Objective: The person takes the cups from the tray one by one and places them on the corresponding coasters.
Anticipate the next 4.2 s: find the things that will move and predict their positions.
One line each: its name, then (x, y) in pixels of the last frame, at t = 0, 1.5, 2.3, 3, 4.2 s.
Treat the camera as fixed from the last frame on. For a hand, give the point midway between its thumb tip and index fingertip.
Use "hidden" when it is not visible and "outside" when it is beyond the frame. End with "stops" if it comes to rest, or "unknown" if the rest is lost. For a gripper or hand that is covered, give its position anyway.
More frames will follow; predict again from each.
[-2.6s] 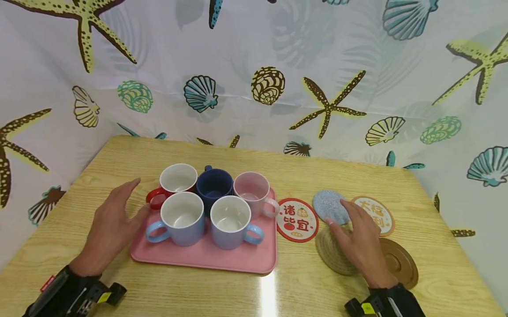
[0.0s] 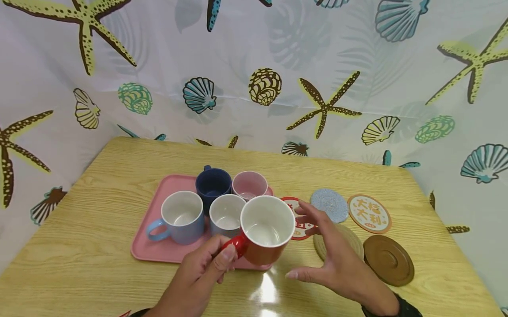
red mug with white inside: (265, 232) (302, 217) (296, 210) (297, 210) (301, 207)
left hand: (237, 249) (207, 232) (192, 226) (171, 204) (154, 219)
right hand: (293, 233) (302, 212) (295, 203) (296, 203) (253, 224)

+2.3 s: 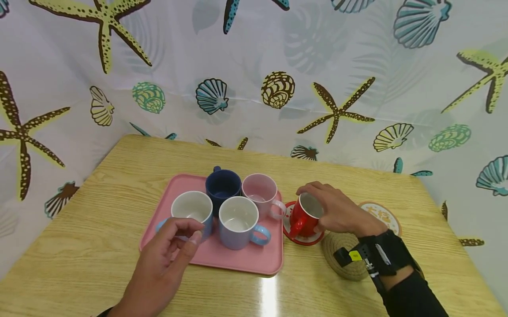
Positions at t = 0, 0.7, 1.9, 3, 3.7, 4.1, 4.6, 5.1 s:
left hand: (204, 227) (183, 204) (164, 218) (165, 228) (165, 229) (166, 229) (178, 186) (225, 176)
right hand: (305, 207) (306, 207) (262, 227) (259, 235) (260, 236) (258, 234) (265, 222) (269, 223)

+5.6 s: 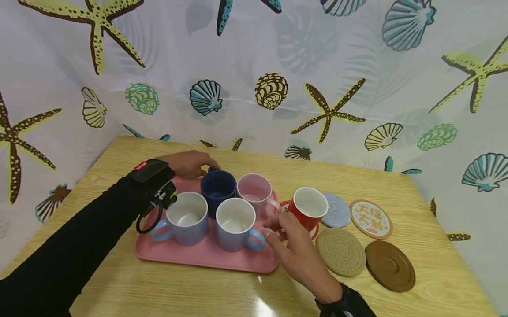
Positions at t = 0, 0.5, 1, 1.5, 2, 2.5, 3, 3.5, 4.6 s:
dark blue mug: (217, 188) (210, 188) (213, 168) (250, 178) (289, 244) (364, 212) (365, 197) (340, 200) (340, 198)
left hand: (216, 172) (200, 178) (193, 167) (215, 180) (261, 244) (236, 219) (204, 208) (193, 210) (166, 200)
right hand: (265, 226) (265, 230) (268, 224) (277, 195) (281, 231) (355, 198) (362, 183) (340, 185) (339, 178)

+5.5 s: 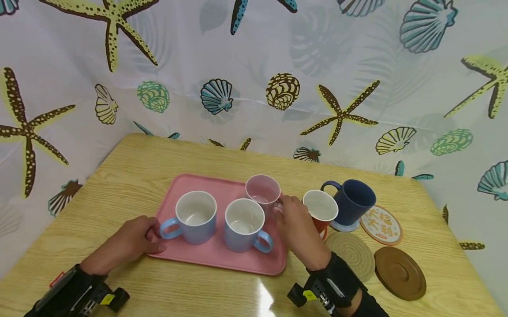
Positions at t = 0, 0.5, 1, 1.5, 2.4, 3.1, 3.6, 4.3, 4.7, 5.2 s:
light blue mug with white inside: (245, 225) (245, 225) (245, 225) (245, 225) (243, 224) (256, 204) (372, 163) (403, 201) (397, 209) (394, 213)
right hand: (276, 202) (267, 208) (269, 210) (272, 217) (262, 233) (279, 222) (392, 194) (413, 218) (408, 223) (404, 226)

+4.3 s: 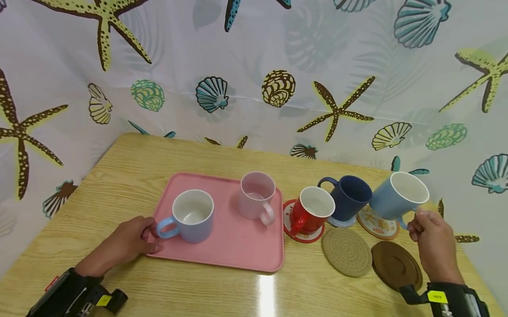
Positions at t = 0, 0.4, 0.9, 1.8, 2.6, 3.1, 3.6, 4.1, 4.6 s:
light blue mug with white inside: (398, 196) (393, 205) (389, 209) (392, 205) stops
pink mug: (256, 195) (256, 195) (256, 195) (256, 195) (255, 197) (258, 196) (324, 197) (370, 220) (365, 231)
right hand: (409, 214) (404, 218) (400, 221) (287, 212) (260, 211) (268, 213) (342, 225) (385, 248) (381, 255)

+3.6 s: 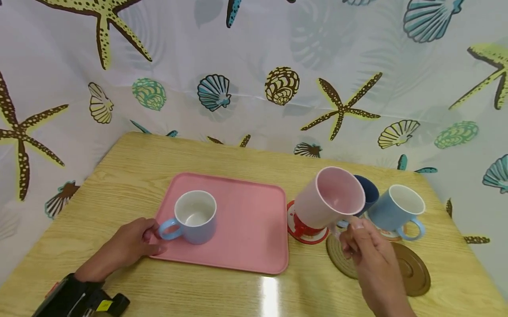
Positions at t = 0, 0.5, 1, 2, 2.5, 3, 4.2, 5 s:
pink mug: (329, 199) (377, 223) (372, 233) (367, 239) (372, 244) stops
light blue mug with white inside: (196, 217) (196, 217) (196, 217) (195, 216) (216, 217) (232, 222) (239, 225) (366, 206)
left hand: (169, 238) (169, 238) (169, 238) (177, 232) (216, 251) (256, 257) (189, 224) (192, 213)
right hand: (349, 228) (392, 251) (387, 258) (387, 252) (368, 249) (273, 244) (263, 237) (398, 237)

